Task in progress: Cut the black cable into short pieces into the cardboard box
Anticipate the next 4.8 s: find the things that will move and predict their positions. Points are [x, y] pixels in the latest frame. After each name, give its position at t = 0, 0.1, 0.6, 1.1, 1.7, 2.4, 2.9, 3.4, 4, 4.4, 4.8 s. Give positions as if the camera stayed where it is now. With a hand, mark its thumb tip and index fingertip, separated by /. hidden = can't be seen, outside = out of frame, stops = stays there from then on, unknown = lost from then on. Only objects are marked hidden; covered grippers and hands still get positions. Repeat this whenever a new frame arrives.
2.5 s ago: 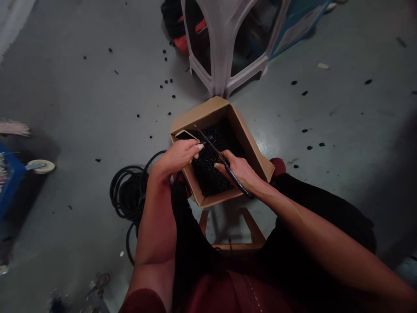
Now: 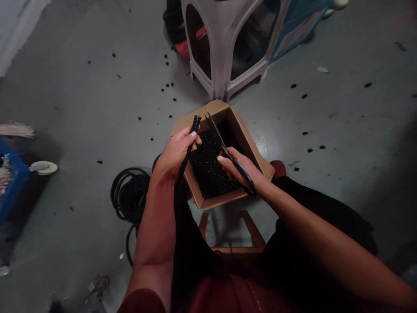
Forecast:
black corrugated cable: [192, 139] [192, 139] [197, 139] [199, 135] [201, 134] [202, 135] [203, 143] [202, 148] [202, 153] [202, 142] [203, 142]
left hand: [197, 133]/[204, 132] [198, 136]/[205, 134] [202, 135]/[206, 126] [203, 136]/[206, 125] [202, 138]/[207, 128] [203, 138]/[209, 132] [210, 144]/[216, 141] [211, 140]/[216, 147] [212, 140]/[217, 148] [210, 144]/[213, 140] [210, 142]/[211, 136]
right hand: [219, 159]/[221, 161] [219, 159]/[221, 160] [220, 159]/[221, 160] [218, 160]/[218, 155] [217, 162]/[220, 153] [217, 164]/[220, 154] [219, 164]/[223, 153] [222, 159]/[224, 154] [224, 160]/[227, 153] [223, 162]/[227, 154] [223, 159]/[229, 158]

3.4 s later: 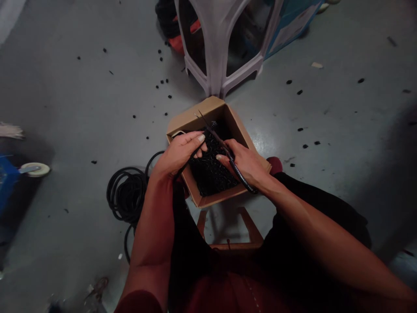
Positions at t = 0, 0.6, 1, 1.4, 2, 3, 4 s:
black-handled scissors: [226, 150] [227, 146] [228, 149] [227, 150] [226, 151] [221, 162] [244, 133]
black corrugated cable: [197, 146] [197, 151] [197, 140] [198, 139] [197, 145] [194, 152] [219, 151]
left hand: [206, 137]/[211, 145] [207, 137]/[212, 145] [206, 142]/[209, 138] [205, 140]/[207, 134] [205, 141]/[206, 151] [201, 151]/[195, 163] [222, 154]/[222, 154]
right hand: [218, 156]/[220, 151] [220, 158]/[222, 151] [219, 160]/[223, 151] [218, 157]/[225, 155] [218, 160]/[224, 157] [216, 168]/[221, 169] [229, 147]/[232, 136]

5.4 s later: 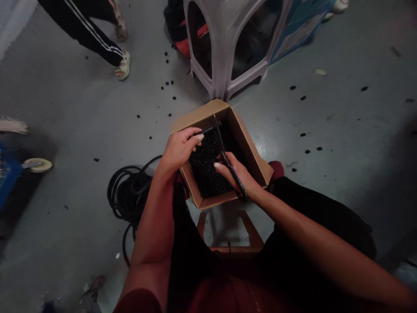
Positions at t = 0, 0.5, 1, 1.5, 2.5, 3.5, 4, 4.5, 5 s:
black-handled scissors: [225, 156] [225, 155] [226, 155] [227, 155] [228, 156] [226, 157] [221, 171] [220, 177] [233, 191]
black corrugated cable: [201, 134] [204, 135] [206, 139] [206, 139] [203, 140] [202, 144] [198, 156] [197, 163] [199, 167]
left hand: [202, 136]/[205, 136] [204, 138]/[207, 138] [206, 143]/[210, 143] [207, 143]/[210, 144] [206, 143]/[210, 142] [205, 146]/[207, 143] [200, 160]/[197, 164] [200, 168]/[198, 171] [199, 170]/[195, 175]
right hand: [214, 165]/[218, 161] [215, 165]/[217, 159] [216, 164]/[217, 158] [220, 160]/[221, 161] [219, 161]/[222, 157] [219, 163]/[223, 163] [214, 175]/[219, 176] [214, 182]/[219, 184] [226, 193]/[234, 198]

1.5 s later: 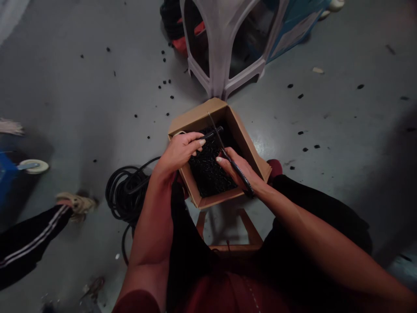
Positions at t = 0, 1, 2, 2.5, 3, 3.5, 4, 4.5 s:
black-handled scissors: [225, 154] [227, 154] [224, 156] [219, 169] [218, 176] [232, 190] [259, 252] outside
black corrugated cable: [203, 137] [201, 139] [200, 143] [196, 156] [196, 162] [197, 166] [180, 290] outside
left hand: [204, 142]/[208, 143] [204, 142]/[208, 141] [203, 145]/[205, 142] [198, 159]/[195, 164] [198, 167]/[196, 170] [197, 169]/[193, 174] [190, 308]/[192, 256] outside/[285, 312]
right hand: [218, 159]/[219, 160] [217, 159]/[221, 156] [217, 161]/[222, 162] [213, 174]/[218, 175] [213, 181]/[218, 183] [224, 192]/[232, 197] [256, 264]/[257, 259] outside

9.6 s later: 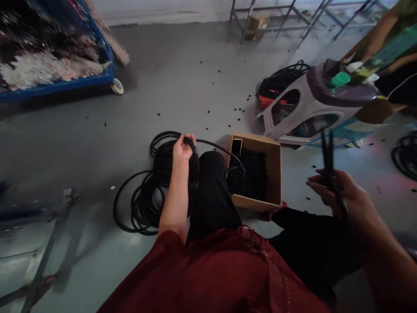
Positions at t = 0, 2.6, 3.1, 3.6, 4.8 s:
black-handled scissors: [331, 174] outside [406, 233] [347, 224] [302, 198]
black corrugated cable: [190, 143] [254, 185] [272, 161] [263, 188] [274, 192]
right hand: [306, 184]/[313, 173] outside [394, 240]/[397, 225] [343, 234]/[339, 218] [297, 206]/[301, 193]

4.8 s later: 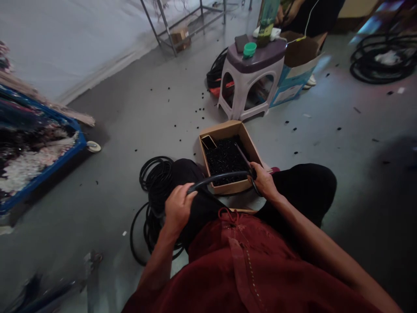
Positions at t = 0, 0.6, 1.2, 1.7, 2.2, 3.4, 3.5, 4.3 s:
black-handled scissors: [250, 168] [261, 154] [228, 165] [249, 157] [237, 165] [261, 173] [258, 173] [240, 171]
black corrugated cable: [215, 178] [199, 181] [220, 186] [218, 188] [198, 172] [220, 172] [218, 175] [223, 178]
left hand: [192, 192]/[193, 187] [131, 216]/[132, 218] [217, 186]/[222, 184] [188, 212]/[193, 201] unknown
right hand: [249, 176]/[248, 164] [263, 162]/[261, 151] [237, 175]/[229, 164] [255, 166]/[250, 154] [249, 172]/[240, 162] [255, 187]/[254, 174] [253, 187]/[251, 175] [236, 183]/[235, 172]

